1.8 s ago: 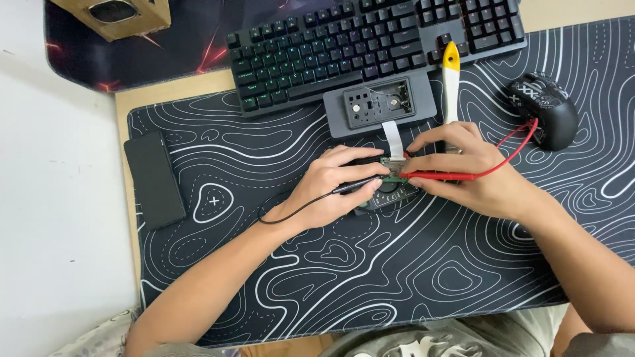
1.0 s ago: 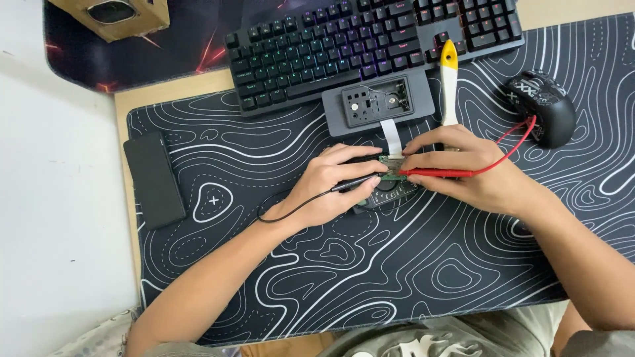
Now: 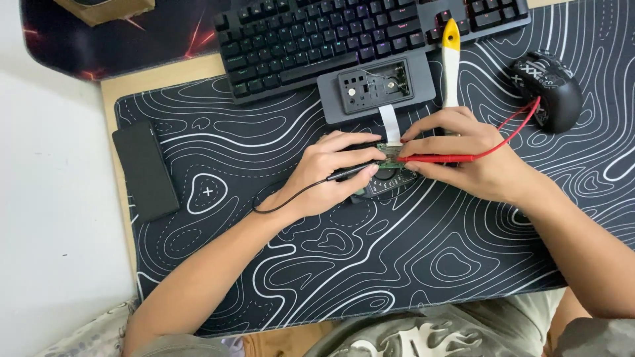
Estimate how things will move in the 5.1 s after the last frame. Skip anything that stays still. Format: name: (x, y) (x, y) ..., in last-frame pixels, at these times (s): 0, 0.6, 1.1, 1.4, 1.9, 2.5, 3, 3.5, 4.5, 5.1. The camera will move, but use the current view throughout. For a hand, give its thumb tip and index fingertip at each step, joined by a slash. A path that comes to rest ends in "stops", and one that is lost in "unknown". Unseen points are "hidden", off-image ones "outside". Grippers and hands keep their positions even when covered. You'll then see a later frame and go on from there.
red multimeter probe: (439, 159) (436, 156) (438, 156) (443, 156) (454, 153) (456, 157) (457, 156) (454, 155) (454, 155) (447, 157)
left hand: (373, 168)/(384, 158) (377, 171)/(386, 162) (375, 171)/(385, 161) (371, 171)/(382, 161) (374, 167)/(383, 159) (372, 164)/(377, 159) (367, 160)/(374, 156) (370, 158)/(378, 154) (366, 170)/(360, 144) (364, 161)/(322, 175)
right hand: (410, 168)/(399, 156) (409, 165)/(400, 149) (409, 164)/(401, 150) (413, 165)/(406, 150) (424, 160)/(418, 150) (427, 159)/(424, 148) (428, 159)/(421, 148) (426, 160)/(418, 149) (421, 159)/(416, 147) (415, 162)/(411, 151)

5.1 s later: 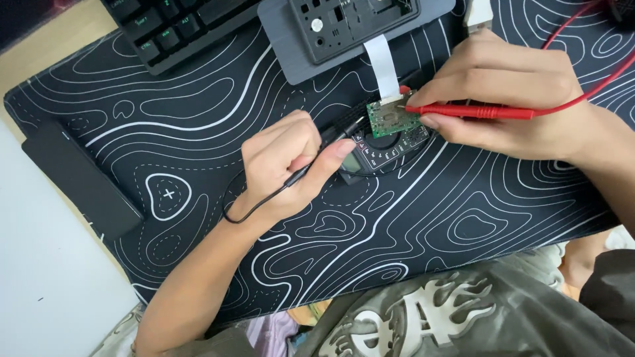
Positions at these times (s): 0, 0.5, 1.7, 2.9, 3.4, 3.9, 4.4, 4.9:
black multimeter probe: (320, 152) (330, 157) (326, 159) (333, 155) stops
red multimeter probe: (471, 111) (468, 108) (480, 93) (470, 114) stops
left hand: (347, 141)/(290, 173) (357, 138)/(328, 159) (355, 134)/(360, 132) (357, 149)/(361, 137) stops
right hand: (422, 123)/(415, 106) (418, 118)/(417, 102) (425, 107)/(424, 95) (423, 115)/(415, 103) (419, 120)/(411, 107) stops

